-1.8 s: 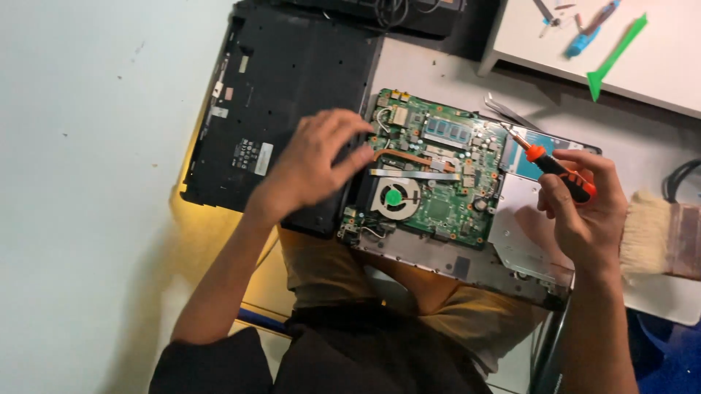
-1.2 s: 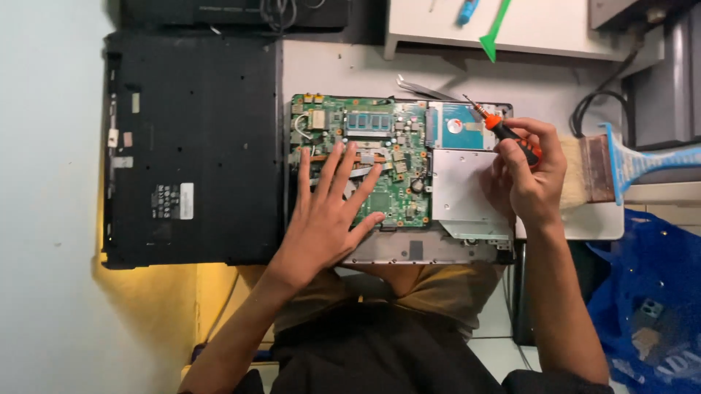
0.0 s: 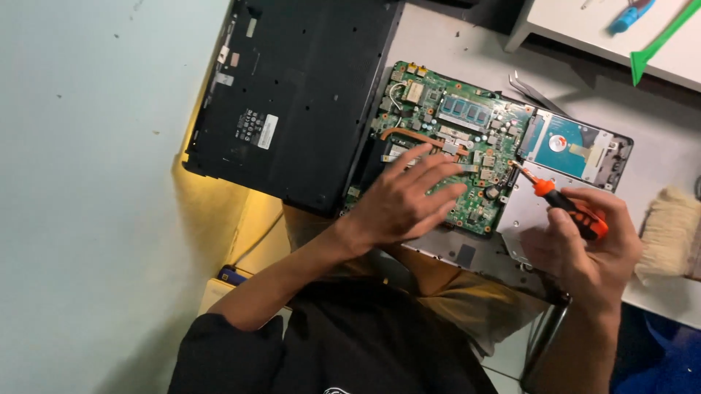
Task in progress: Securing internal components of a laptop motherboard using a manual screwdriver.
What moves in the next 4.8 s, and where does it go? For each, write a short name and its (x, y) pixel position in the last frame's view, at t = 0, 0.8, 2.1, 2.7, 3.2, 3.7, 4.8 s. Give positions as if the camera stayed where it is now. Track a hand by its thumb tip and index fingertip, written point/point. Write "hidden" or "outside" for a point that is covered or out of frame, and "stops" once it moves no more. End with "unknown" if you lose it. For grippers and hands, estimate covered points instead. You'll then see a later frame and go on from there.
orange and black screwdriver: (559, 200) (581, 190) (659, 229) outside (692, 167) (698, 142) outside
small green circuit board with flat ribbon cable: (464, 167) (474, 169) (590, 180) (597, 163) (598, 167) (584, 164) (605, 164)
left hand: (450, 208)/(462, 189) (478, 177)/(472, 161) (578, 196)/(585, 197) (611, 174)/(615, 170) (611, 176)/(610, 166) (577, 127)/(574, 120) (617, 167)/(610, 155)
right hand: (556, 211)/(570, 192) (579, 196)/(592, 184) (644, 234)/(666, 223) (695, 173)/outside (678, 169)/(692, 161) (665, 148)/(691, 141) (686, 148)/outside

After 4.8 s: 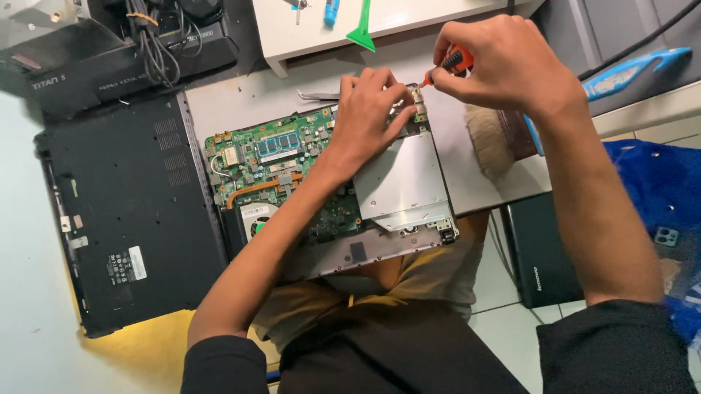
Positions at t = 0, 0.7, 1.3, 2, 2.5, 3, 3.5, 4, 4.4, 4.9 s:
orange and black screwdriver: (449, 65) (438, 59) (442, 64) (443, 68) (441, 70) (454, 69) (486, 59) (429, 91) (429, 98) (429, 97)
small green circuit board with flat ribbon cable: (407, 113) (404, 112) (402, 112) (406, 111) (405, 111) (401, 111) (398, 112) (390, 121) (388, 113) (390, 111)
left hand: (416, 110)/(405, 105) (409, 107)/(400, 104) (414, 110)/(401, 100) (418, 116)/(413, 96) (420, 119)/(410, 99) (426, 126)/(408, 83) (403, 94)/(398, 87) (345, 83)/(350, 81) (343, 86)/(352, 83) (391, 111)/(392, 101)
right hand: (435, 73)/(449, 60) (426, 71)/(437, 58) (429, 73)/(442, 60) (428, 76)/(443, 62) (426, 79)/(439, 64) (441, 74)/(453, 64) (479, 58)/(490, 45) (425, 104)/(419, 93) (416, 109)/(408, 86) (416, 112)/(408, 84)

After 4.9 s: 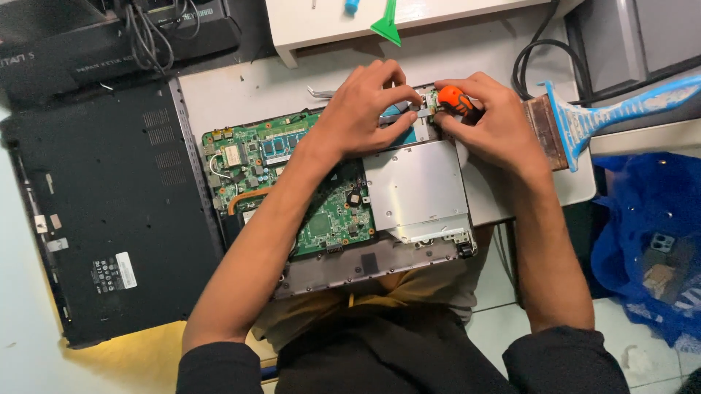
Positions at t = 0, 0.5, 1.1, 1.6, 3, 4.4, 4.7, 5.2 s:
orange and black screwdriver: (456, 101) (458, 100) (456, 98) (511, 127) (466, 102) (469, 114) (487, 88) (457, 87)
small green circuit board with flat ribbon cable: (413, 115) (414, 114) (418, 113) (417, 113) (421, 112) (420, 102) (426, 108) (418, 115)
left hand: (414, 114)/(415, 104) (417, 115)/(413, 104) (417, 113)/(413, 106) (417, 115)/(413, 105) (418, 116)/(414, 106) (417, 106)/(411, 93) (418, 115)/(410, 108) (410, 117)/(400, 109)
right hand: (440, 116)/(433, 85) (439, 113)/(434, 86) (436, 127)/(433, 84) (471, 125)/(477, 96) (454, 119)/(445, 69) (442, 118)/(447, 82) (458, 91)/(459, 94) (433, 99)/(445, 87)

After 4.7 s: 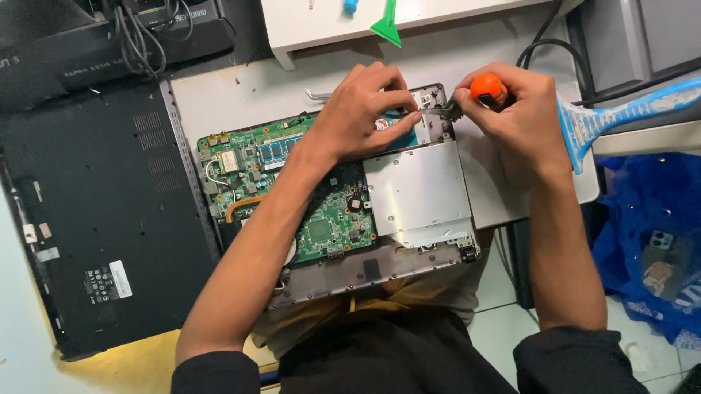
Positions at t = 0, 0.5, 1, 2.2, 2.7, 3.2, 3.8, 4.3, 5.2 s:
orange and black screwdriver: (490, 91) (458, 89) (457, 91) (458, 101) (462, 108) (461, 110) (486, 90) (462, 89) (411, 78)
small green circuit board with flat ribbon cable: (427, 112) (419, 119) stops
left hand: (418, 118)/(410, 111) (410, 120)/(400, 113) (409, 120)/(400, 111) (408, 120)/(399, 110) (410, 119)/(401, 111) (411, 118)/(400, 111) (410, 113)/(399, 109) (355, 59)/(376, 79) (357, 65)/(354, 74)
right hand: (460, 94)/(461, 97) (433, 102)/(446, 89) (448, 103)/(449, 96) (445, 110)/(449, 99) (455, 121)/(448, 101) (451, 123)/(444, 102) (464, 97)/(458, 79) (466, 66)/(460, 79) (412, 75)/(419, 71)

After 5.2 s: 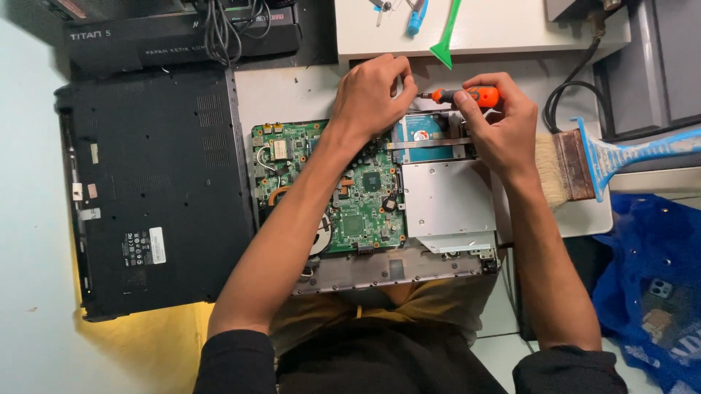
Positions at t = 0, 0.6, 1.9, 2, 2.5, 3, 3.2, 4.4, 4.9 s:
orange and black screwdriver: (458, 96) (484, 102) (520, 120) (523, 118) (520, 120) (541, 117) (540, 110) (523, 108) (524, 119)
small green circuit board with flat ribbon cable: (447, 141) (447, 141) (447, 141) (447, 141) (447, 141) (447, 141) (447, 141) (465, 147) (472, 139)
left hand: (408, 80)/(403, 87) (429, 96)/(431, 93) (455, 93)/(464, 82) (457, 96)/(465, 87) (458, 95)/(465, 86) (480, 127)/(490, 79) (472, 141)/(481, 115) (476, 163)/(478, 136) (473, 127)/(470, 117)
right hand: (459, 94)/(466, 91) (495, 98)/(498, 94) (534, 124)/(538, 114) (536, 121)/(540, 112) (530, 126)/(538, 115) (540, 117)/(549, 106) (538, 106)/(547, 103) (512, 103)/(528, 99) (508, 119)/(527, 108)

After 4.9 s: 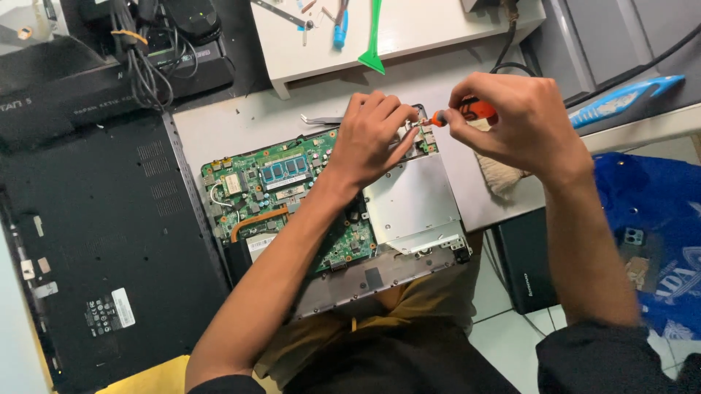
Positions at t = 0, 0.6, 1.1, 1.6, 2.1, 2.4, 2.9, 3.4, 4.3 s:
orange and black screwdriver: (460, 114) (485, 103) (484, 108) (459, 102) (458, 101) (446, 92) (449, 90) (436, 114) (436, 110)
left hand: (417, 129)/(411, 120) (419, 119)/(419, 113) (431, 141)/(425, 97) (424, 154)/(414, 136) (426, 153)/(419, 136) (425, 152)/(416, 135) (420, 148)/(414, 121) (420, 147)/(412, 128) (439, 114)/(446, 89)
right hand: (446, 117)/(460, 103) (482, 101)/(491, 92) (476, 112)/(485, 98) (449, 104)/(463, 94) (444, 103)/(458, 94) (427, 99)/(444, 82) (428, 88)/(461, 84) (446, 82)/(448, 76) (418, 74)/(453, 66)

